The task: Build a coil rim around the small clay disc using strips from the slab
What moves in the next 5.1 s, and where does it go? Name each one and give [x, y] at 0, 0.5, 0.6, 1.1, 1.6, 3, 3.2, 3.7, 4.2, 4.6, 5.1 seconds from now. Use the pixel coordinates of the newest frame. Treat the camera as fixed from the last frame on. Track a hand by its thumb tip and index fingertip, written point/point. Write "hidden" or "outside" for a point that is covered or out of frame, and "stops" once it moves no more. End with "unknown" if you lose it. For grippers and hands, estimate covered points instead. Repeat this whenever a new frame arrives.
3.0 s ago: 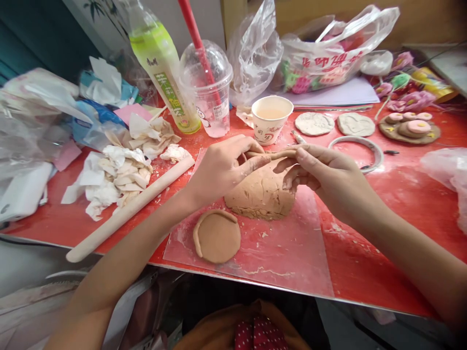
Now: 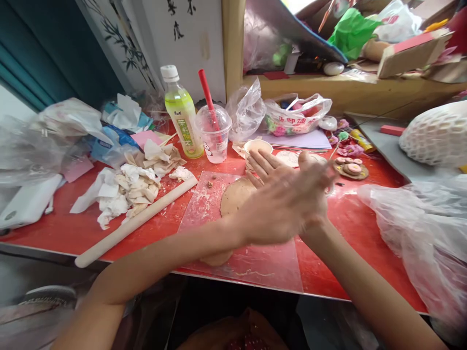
thin brown clay coil: hidden hidden [285, 156] [276, 166] [269, 174] [222, 264] [224, 263] [222, 263] [242, 240] hidden hidden
left hand: [311, 208]/[323, 169] [311, 203]/[318, 160] [305, 186]/[307, 145] [310, 187]/[307, 143] [263, 190]/[259, 176] [203, 268]/[210, 259] [203, 268]/[207, 251] [202, 266]/[206, 258] [221, 251]/[219, 242] [294, 227]/[302, 197] [340, 229]/[342, 165]
right hand: [295, 162]/[260, 156] [276, 157]/[256, 162] [283, 155]/[260, 157] [298, 150]/[262, 151] [304, 157]/[264, 154] [233, 259]/[230, 255] [232, 258]/[230, 245] [233, 258]/[230, 251] [262, 226]/[261, 225] [317, 172]/[292, 157] [321, 174]/[299, 158]

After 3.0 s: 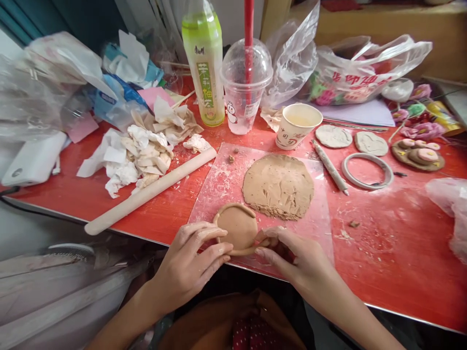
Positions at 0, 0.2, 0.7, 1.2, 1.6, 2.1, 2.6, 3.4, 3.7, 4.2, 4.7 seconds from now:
thin brown clay coil: [244, 252] [246, 251] [244, 250] [287, 234] hidden hidden hidden hidden hidden hidden hidden
left hand: [222, 253]/[231, 245] [221, 252]/[227, 236] [220, 250]/[226, 242] [256, 245]/[255, 234] [378, 230]/[406, 185] outside [436, 239]/outside [404, 241]/[432, 161] [404, 232]/[416, 145] [396, 214]/[387, 140] [405, 232]/[399, 152]
right hand: [259, 249]/[254, 243] [257, 246]/[253, 231] [258, 246]/[253, 238] [316, 219]/[314, 218] [407, 150]/[382, 122] [417, 154]/[380, 127] [370, 152]/[317, 144] [382, 163]/[338, 133] [396, 147]/[334, 134] [369, 166]/[329, 149] [435, 143]/[342, 133]

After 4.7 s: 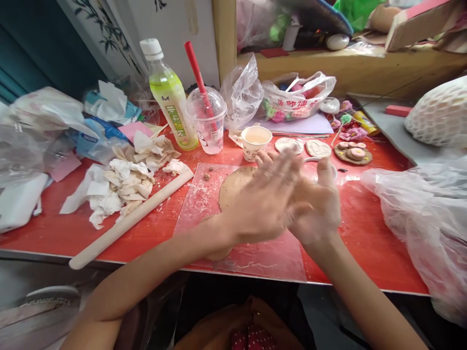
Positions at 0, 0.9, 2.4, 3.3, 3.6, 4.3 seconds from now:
left hand: [318, 218]/[309, 162] [300, 201]/[294, 162] [210, 264]/[212, 251] [203, 266]/[206, 254] stops

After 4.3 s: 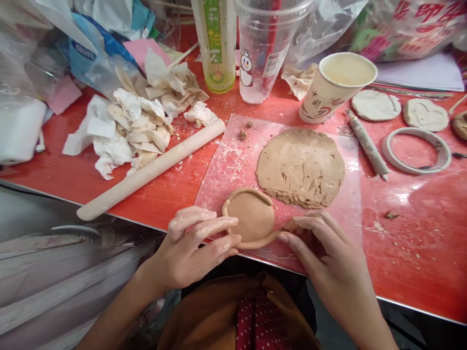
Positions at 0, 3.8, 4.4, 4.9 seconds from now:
thin brown clay coil: [259, 243] hidden [407, 160] [270, 239]

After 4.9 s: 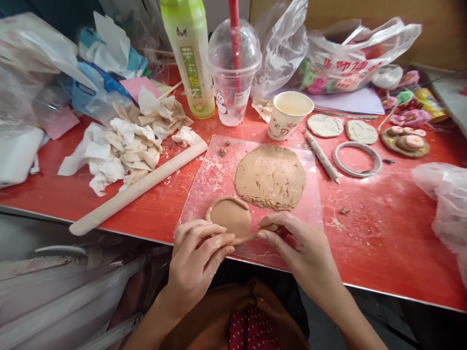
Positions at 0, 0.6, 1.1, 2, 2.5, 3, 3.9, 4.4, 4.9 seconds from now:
thin brown clay coil: [246, 238] [237, 245] [237, 244] [237, 244] [237, 244] [238, 243] hidden hidden hidden
left hand: [229, 244]/[232, 237] [219, 248]/[218, 238] [214, 243]/[217, 234] [208, 239]/[215, 235] [208, 239]/[215, 234] [227, 256]/[224, 245] unknown
right hand: [263, 231]/[261, 230] [258, 231]/[255, 218] [256, 226]/[249, 216] [259, 238]/[251, 214] [261, 243]/[253, 218] [254, 258]/[250, 221] unknown

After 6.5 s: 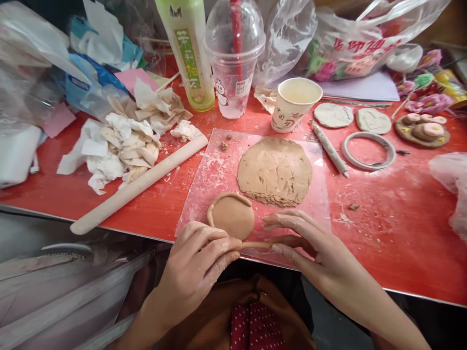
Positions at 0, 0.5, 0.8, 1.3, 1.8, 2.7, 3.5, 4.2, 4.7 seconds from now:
thin brown clay coil: [254, 245] [245, 243] [243, 245] [241, 243] [241, 243] [240, 244] [240, 244] [241, 237] hidden
left hand: [233, 253]/[240, 245] [221, 249]/[221, 236] [215, 246]/[217, 240] [210, 249]/[215, 242] [213, 241]/[217, 237] [211, 240]/[216, 235] [215, 243]/[214, 232] [232, 251]/[231, 238] [432, 219]/[431, 176]
right hand: [279, 246]/[264, 219] [280, 241]/[265, 227] [281, 243]/[272, 236] [281, 238]/[268, 234] [272, 225]/[263, 224] [256, 250]/[258, 215] [261, 245]/[258, 206] [247, 245]/[238, 233] unknown

